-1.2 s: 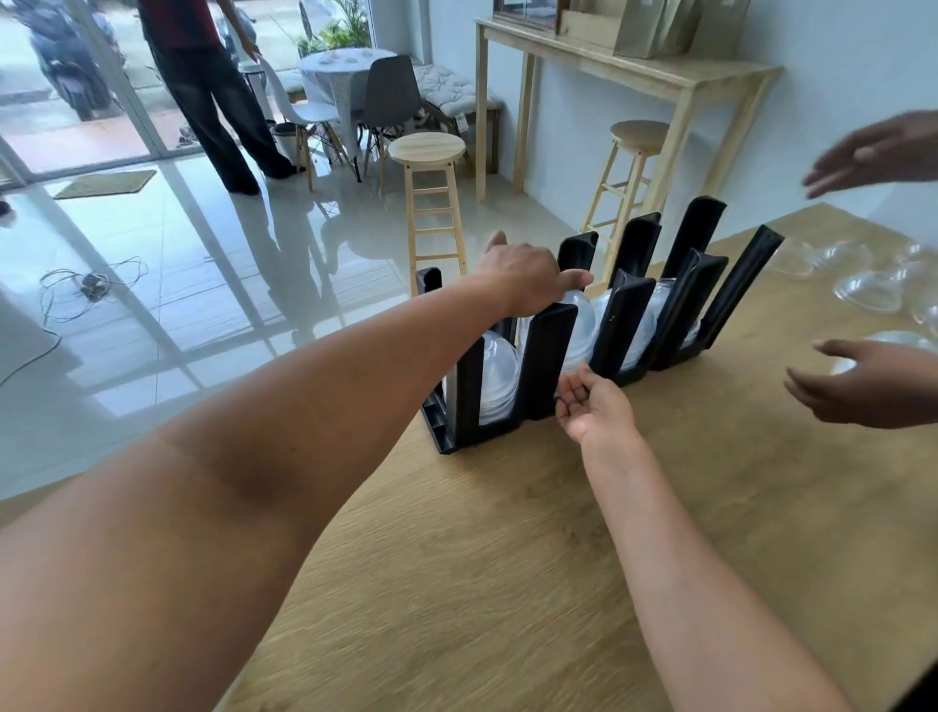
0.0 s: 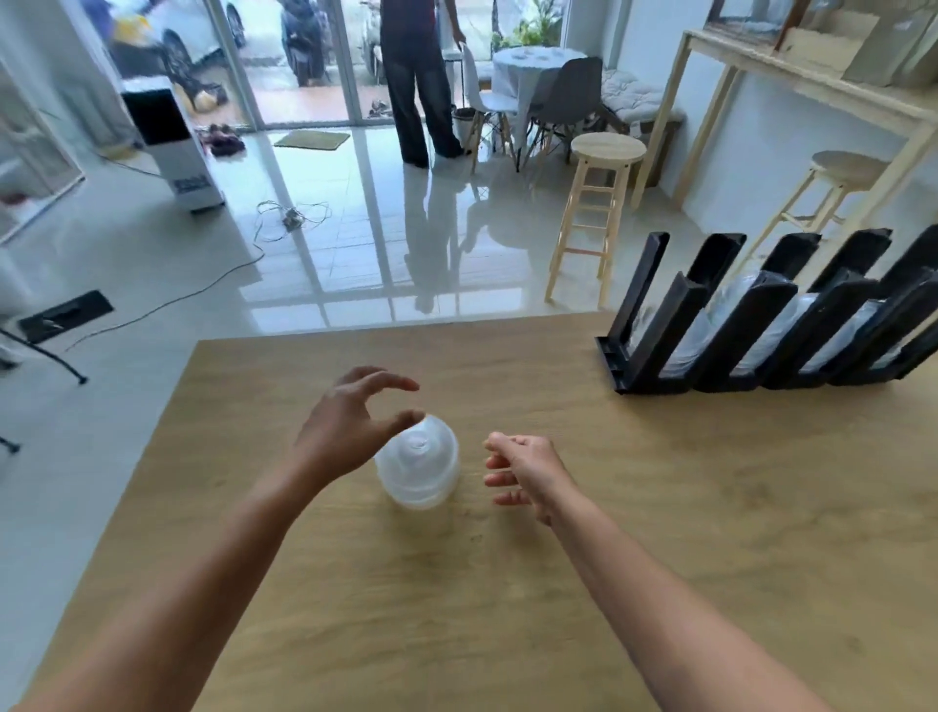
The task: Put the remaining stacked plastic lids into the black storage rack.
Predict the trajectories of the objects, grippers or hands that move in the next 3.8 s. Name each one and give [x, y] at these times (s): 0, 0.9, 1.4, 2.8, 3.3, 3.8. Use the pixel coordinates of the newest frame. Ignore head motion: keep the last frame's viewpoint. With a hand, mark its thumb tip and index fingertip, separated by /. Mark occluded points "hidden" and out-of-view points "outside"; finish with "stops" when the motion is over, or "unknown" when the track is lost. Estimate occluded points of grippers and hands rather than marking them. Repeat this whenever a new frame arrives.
stack of clear plastic dome lids: [418, 461] [396, 463] [401, 463] [752, 225] [712, 272] [702, 305]
left hand: [424, 416]/[419, 388] [418, 480]/[383, 416] [401, 465]/[377, 413] [711, 217]/[719, 194] [731, 247]/[724, 233] [716, 284]/[710, 265]
right hand: [490, 439]/[485, 450] [449, 438]/[443, 456] [458, 457]/[443, 464] [750, 272]/[749, 265] outside/[904, 292] outside

